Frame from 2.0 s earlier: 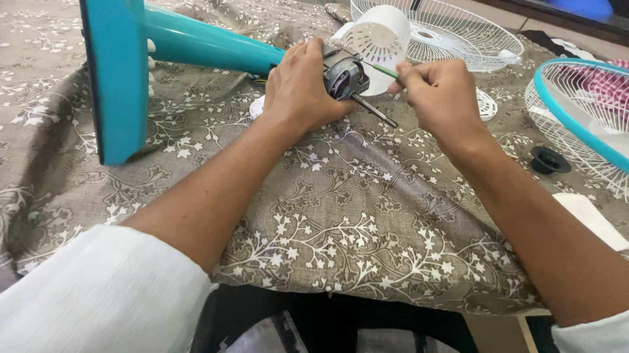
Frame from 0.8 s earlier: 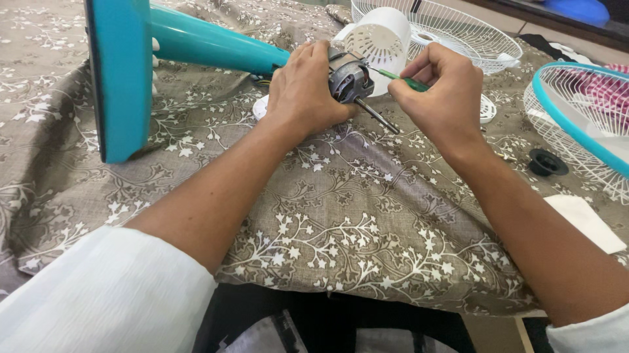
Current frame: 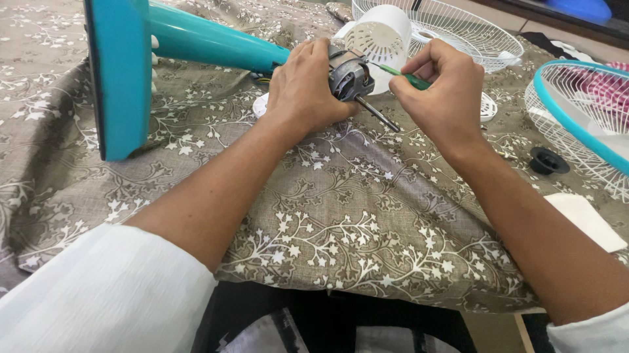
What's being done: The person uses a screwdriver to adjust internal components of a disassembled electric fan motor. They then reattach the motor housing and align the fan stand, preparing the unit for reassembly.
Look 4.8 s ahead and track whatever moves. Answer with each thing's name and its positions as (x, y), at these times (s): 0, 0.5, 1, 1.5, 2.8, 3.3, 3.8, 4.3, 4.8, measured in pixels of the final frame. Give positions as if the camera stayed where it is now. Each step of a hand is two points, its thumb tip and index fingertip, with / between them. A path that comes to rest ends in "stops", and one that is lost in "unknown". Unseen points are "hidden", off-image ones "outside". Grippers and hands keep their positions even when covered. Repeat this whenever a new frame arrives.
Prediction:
green screwdriver: (396, 72) (398, 75) (389, 70) (389, 70) (486, 146) stops
grey metal fan motor: (347, 76) (347, 76) (348, 76) (348, 75) (348, 78) (349, 76) (353, 82) (364, 93) (369, 89)
white plastic motor housing: (379, 43) (379, 43) (379, 43) (379, 43) (379, 43) (379, 43) (392, 52) (400, 52) (409, 44)
left hand: (354, 108)/(325, 46) (355, 109)/(324, 49) (354, 108)/(326, 52) (352, 108)/(326, 45) (346, 121)/(322, 43) (344, 118)/(322, 41) (341, 126)/(342, 39) (342, 134)/(366, 51) (347, 127)/(367, 39)
right hand: (397, 78)/(409, 73) (389, 79)/(399, 76) (391, 72)/(399, 75) (392, 73)/(398, 81) (452, 116)/(467, 109) (418, 58)/(433, 49) (415, 72)/(425, 57) (427, 64)/(426, 57) (433, 60)/(436, 50)

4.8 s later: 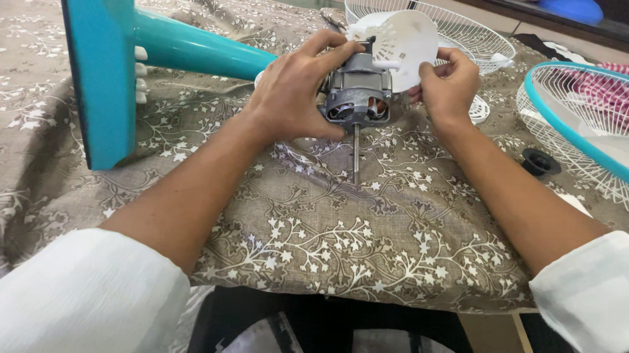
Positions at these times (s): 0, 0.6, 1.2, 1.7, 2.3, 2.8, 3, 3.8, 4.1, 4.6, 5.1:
grey metal fan motor: (358, 92) (370, 91) (358, 78) (367, 96) (351, 84) (353, 85) (351, 82) (351, 78) (346, 79) (337, 79) (348, 87)
white plastic motor housing: (397, 47) (381, 44) (375, 46) (366, 41) (344, 48) (349, 48) (349, 48) (348, 44) (342, 54) (332, 58) (344, 64)
left hand: (338, 130)/(353, 44) (357, 133)/(360, 46) (349, 117)/(337, 36) (354, 136)/(361, 53) (340, 114)/(349, 58) (345, 113)/(354, 55) (346, 109)/(328, 35) (348, 103)/(297, 17) (339, 100)/(286, 8) (335, 107)/(290, 53) (335, 115)/(286, 31)
right hand: (422, 62)/(426, 52) (408, 65)/(415, 51) (400, 70)/(405, 59) (396, 73)/(405, 61) (378, 82)/(383, 70) (381, 89)/(386, 72) (373, 84)/(377, 61) (378, 83)/(369, 60) (377, 85)/(367, 61) (372, 90)/(366, 53) (381, 95)/(370, 78)

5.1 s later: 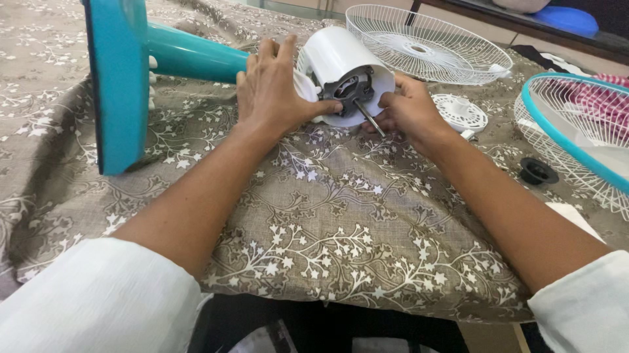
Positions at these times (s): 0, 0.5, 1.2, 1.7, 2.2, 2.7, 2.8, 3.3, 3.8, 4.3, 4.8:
grey metal fan motor: (350, 91) (348, 91) (347, 93) (358, 74) (358, 72) (354, 81) (358, 80) (358, 78) (351, 90) stops
white plastic motor housing: (346, 69) (344, 68) (347, 69) (358, 60) (360, 59) (347, 66) (352, 67) (347, 64) (342, 68) (347, 71) (350, 70)
left hand: (337, 118)/(289, 35) (336, 109)/(289, 70) (315, 113)/(295, 75) (325, 93)/(303, 67) (324, 92)/(303, 64) (315, 98)/(283, 39) (321, 97)/(286, 36) (324, 101)/(280, 60) (316, 109)/(284, 57) (317, 114)/(298, 45) (321, 111)/(290, 65)
right hand: (382, 99)/(371, 82) (384, 96)/(369, 90) (388, 97)/(372, 90) (401, 57)/(381, 71) (402, 52)/(385, 78) (394, 66)/(379, 67) (395, 64)/(381, 69) (392, 68)/(377, 65) (383, 87)/(378, 64) (358, 89)/(381, 41) (352, 100)/(377, 41)

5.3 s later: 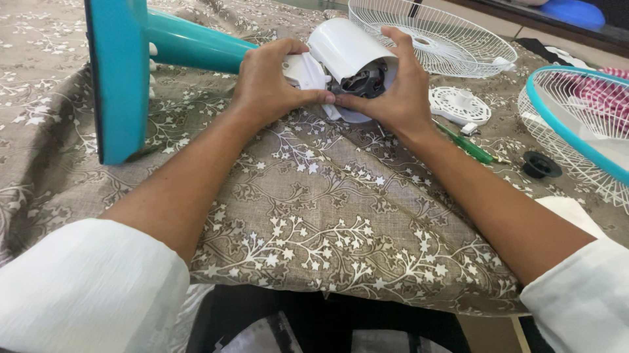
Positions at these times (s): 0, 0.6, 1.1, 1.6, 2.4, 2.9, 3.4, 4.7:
grey metal fan motor: (360, 83) (366, 79) (387, 84) (409, 86) (401, 88) (401, 89) (399, 87) (397, 85)
white plastic motor housing: (352, 63) (359, 62) (383, 67) (406, 69) (391, 69) (391, 69) (393, 66) (399, 66)
left hand: (329, 101)/(301, 48) (322, 57)/(285, 44) (307, 72)/(299, 72) (319, 83)/(309, 78) (330, 77)/(323, 66) (329, 82)/(329, 78) (320, 62)/(323, 75) (246, 40)/(251, 81)
right hand: (336, 101)/(383, 29) (342, 90)/(383, 39) (368, 91)/(405, 43) (392, 88)/(432, 51) (378, 100)/(416, 49) (377, 103)/(416, 49) (378, 96)/(417, 44) (382, 89)/(425, 50)

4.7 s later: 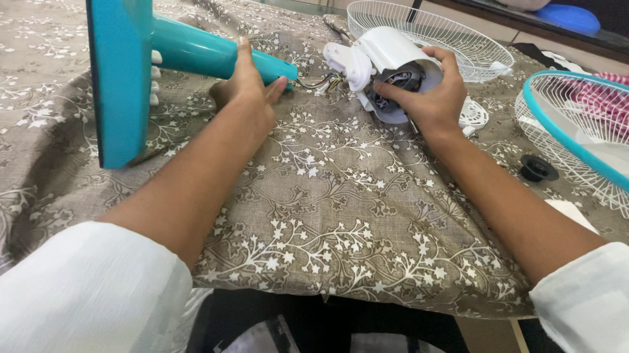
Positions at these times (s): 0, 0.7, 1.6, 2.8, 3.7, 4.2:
grey metal fan motor: (393, 87) (392, 83) (382, 89) (380, 88) (388, 89) (387, 91)
white plastic motor housing: (395, 69) (391, 65) (378, 67) (377, 68) (387, 65) (386, 69)
teal fan stand: (152, 63) (133, 36) (120, 46) (136, 55) stops
left hand: (242, 41)/(247, 82) (250, 6)/(225, 17) (220, 17)/(207, 41) (309, 78)/(298, 96) (345, 92)/(321, 65) (344, 94)/(322, 61)
right hand: (378, 91)/(421, 53) (375, 89)/(419, 48) (407, 74)/(424, 35) (374, 93)/(396, 41) (393, 86)/(411, 45) (392, 89)/(409, 47)

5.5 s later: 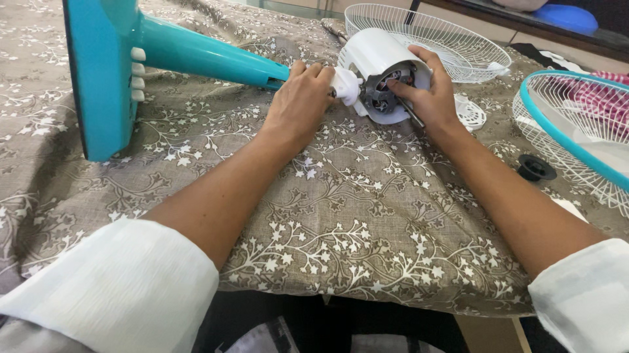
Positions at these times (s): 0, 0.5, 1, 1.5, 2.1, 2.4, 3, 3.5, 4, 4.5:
teal fan stand: (139, 60) (139, 60) (139, 60) (139, 60) (139, 60) (139, 59) (130, 55) (158, 50) (117, 29) (145, 48)
left hand: (332, 102)/(329, 79) (332, 90)/(313, 65) (344, 90)/(313, 69) (343, 91)/(325, 59) (314, 78)/(310, 72) (259, 66)/(263, 82) (259, 37)/(261, 61) (293, 46)/(265, 33) (277, 50)/(271, 46) (286, 53)/(272, 58)
right hand: (390, 85)/(408, 48) (390, 87)/(407, 49) (391, 84)/(409, 47) (390, 86)/(409, 50) (390, 88)/(408, 51) (386, 85)/(405, 47) (386, 88)/(406, 50) (381, 87)/(404, 45) (382, 92)/(404, 45) (392, 78)/(416, 28)

